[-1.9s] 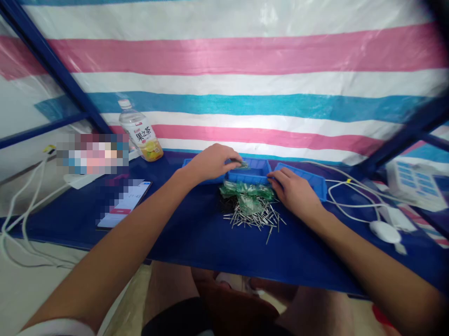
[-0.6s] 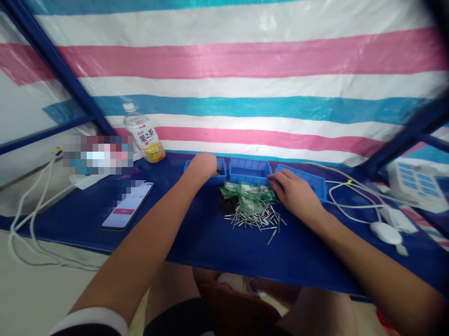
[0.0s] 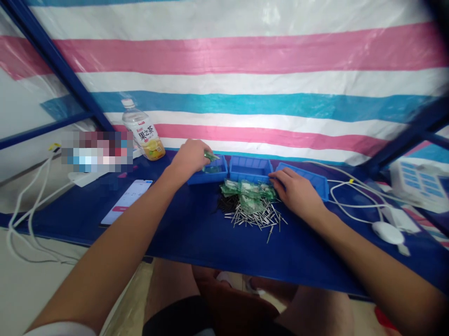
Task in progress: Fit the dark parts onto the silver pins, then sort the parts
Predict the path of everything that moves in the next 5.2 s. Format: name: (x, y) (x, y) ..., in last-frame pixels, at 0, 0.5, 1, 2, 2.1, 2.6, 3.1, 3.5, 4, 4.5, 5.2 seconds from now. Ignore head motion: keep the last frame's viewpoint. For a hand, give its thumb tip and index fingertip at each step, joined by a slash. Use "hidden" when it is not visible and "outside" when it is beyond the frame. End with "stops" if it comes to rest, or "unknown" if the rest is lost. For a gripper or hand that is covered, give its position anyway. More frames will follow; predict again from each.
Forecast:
small green plastic packet: (210, 157) hidden hidden (188, 196) stops
small green plastic packet: (213, 169) (213, 169) (213, 169) (218, 165) (226, 186) (218, 208) stops
left hand: (206, 161)/(211, 156) (213, 189)/(220, 185) (226, 194)/(220, 176) (219, 167)/(228, 166) (224, 184)/(234, 186) (232, 172)/(234, 164) (232, 174)/(236, 174) (232, 176)/(235, 176) (232, 170)/(235, 171) (239, 177)/(242, 178) (250, 191)/(252, 189)
right hand: (273, 180)/(268, 177) (272, 181)/(268, 177) (272, 180)/(268, 177) (273, 181)/(268, 177) (273, 181)/(268, 177) (274, 181)/(268, 174) (274, 182)/(269, 174) (276, 184)/(268, 174) (274, 185)/(270, 173) (254, 207)/(248, 196) (263, 193)/(259, 186)

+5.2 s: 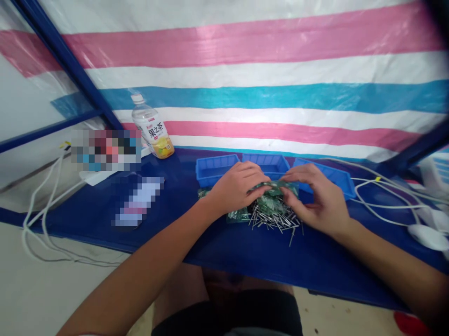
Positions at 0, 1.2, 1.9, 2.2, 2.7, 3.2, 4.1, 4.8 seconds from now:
small green plastic packet: (275, 189) (271, 185) (277, 176) (266, 176) (271, 185) (274, 187) hidden hidden
left hand: (269, 189)/(271, 186) (267, 187)/(270, 182) (259, 179)/(275, 183) (276, 197)/(276, 174) (270, 189)/(273, 174) (270, 188)/(278, 187) (227, 158)/(229, 160) (247, 163)/(246, 168)
right hand: (284, 190)/(281, 183) (281, 189)/(277, 180) (294, 181)/(286, 182) (290, 190)/(275, 193) (281, 191)/(279, 177) (281, 194)/(280, 188) (278, 193)/(270, 185) (268, 228)/(262, 230)

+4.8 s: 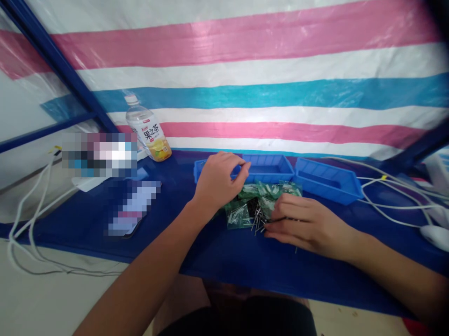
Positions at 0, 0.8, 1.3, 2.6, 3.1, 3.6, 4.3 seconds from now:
silver pin: hidden (278, 188) (280, 182) (272, 186) (280, 187) (288, 186) (277, 185)
left hand: (248, 165)/(247, 170) (274, 189)/(279, 180) (270, 188)/(279, 176) (272, 190)/(271, 185) (281, 198)/(279, 174) (276, 191)/(291, 184) (274, 188)/(270, 183)
right hand: (272, 235)/(266, 238) (285, 195)/(280, 177) (288, 187)/(286, 180) (286, 192)/(285, 192) (284, 197)/(285, 186) (288, 190)/(286, 188) (287, 191)/(281, 182)

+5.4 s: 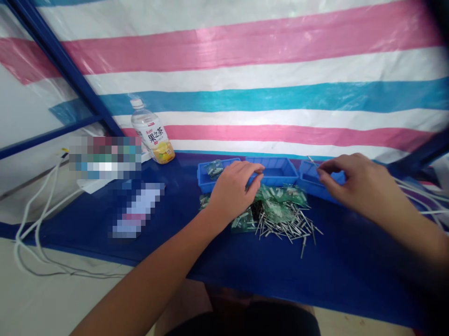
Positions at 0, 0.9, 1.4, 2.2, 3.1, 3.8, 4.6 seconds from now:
silver pin: (314, 162) (335, 185) stops
silver pin: hidden hidden hidden (290, 193) (292, 189) (280, 190) (287, 195)
left hand: (261, 176)/(266, 171) (266, 179)/(268, 172) (273, 185)/(276, 178) (286, 199)/(286, 200) (284, 195)/(290, 183) (275, 186)/(278, 187) (287, 198)/(284, 195)
right hand: (320, 174)/(317, 174) (283, 230)/(280, 221) (293, 219)/(285, 215) (303, 194)/(306, 187) (302, 198)/(294, 189) (295, 201)/(289, 196) (288, 203)/(291, 202)

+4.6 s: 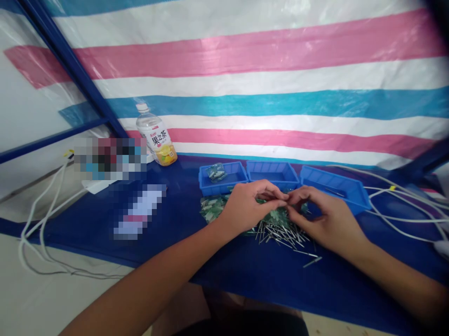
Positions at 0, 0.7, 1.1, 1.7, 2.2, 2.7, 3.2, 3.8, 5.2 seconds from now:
silver pin: (288, 200) (293, 197) (283, 192) (280, 193) (315, 181) hidden hidden hidden hidden
left hand: (287, 203)/(284, 200) (289, 202)/(296, 190) (278, 194)/(278, 194) (285, 197)/(281, 191) (251, 181)/(267, 178) (254, 185)/(271, 180) (252, 185)/(267, 177) (256, 186)/(270, 179) (258, 186)/(270, 181)
right hand: (288, 207)/(291, 207) (294, 202)/(292, 197) (293, 204)/(288, 197) (291, 203)/(280, 202) (319, 179)/(334, 189) (269, 238)/(255, 225) (265, 232)/(255, 225) (270, 224)/(260, 217) (263, 230)/(248, 221)

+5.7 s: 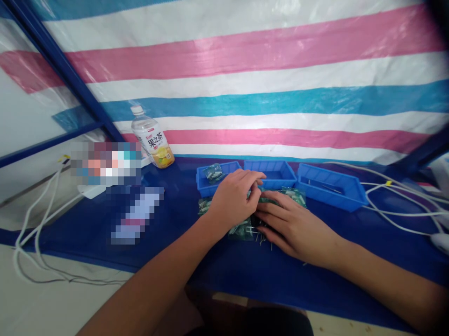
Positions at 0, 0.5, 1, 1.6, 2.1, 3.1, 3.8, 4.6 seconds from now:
small dark part: hidden (278, 190) (280, 193) (283, 197) (282, 191) (274, 193) (282, 169) hidden
left hand: (255, 186)/(267, 179) (275, 201)/(284, 190) (276, 195)/(281, 194) (279, 197)/(286, 192) (276, 199)/(283, 189) (270, 197)/(274, 193) (260, 179)/(265, 169) (265, 187)/(271, 186)
right hand: (262, 230)/(247, 217) (287, 195)/(284, 193) (284, 198)/(282, 194) (282, 204)/(285, 197) (287, 197)/(284, 193) (282, 200)/(275, 196) (287, 172)/(286, 172) (285, 204)/(278, 203)

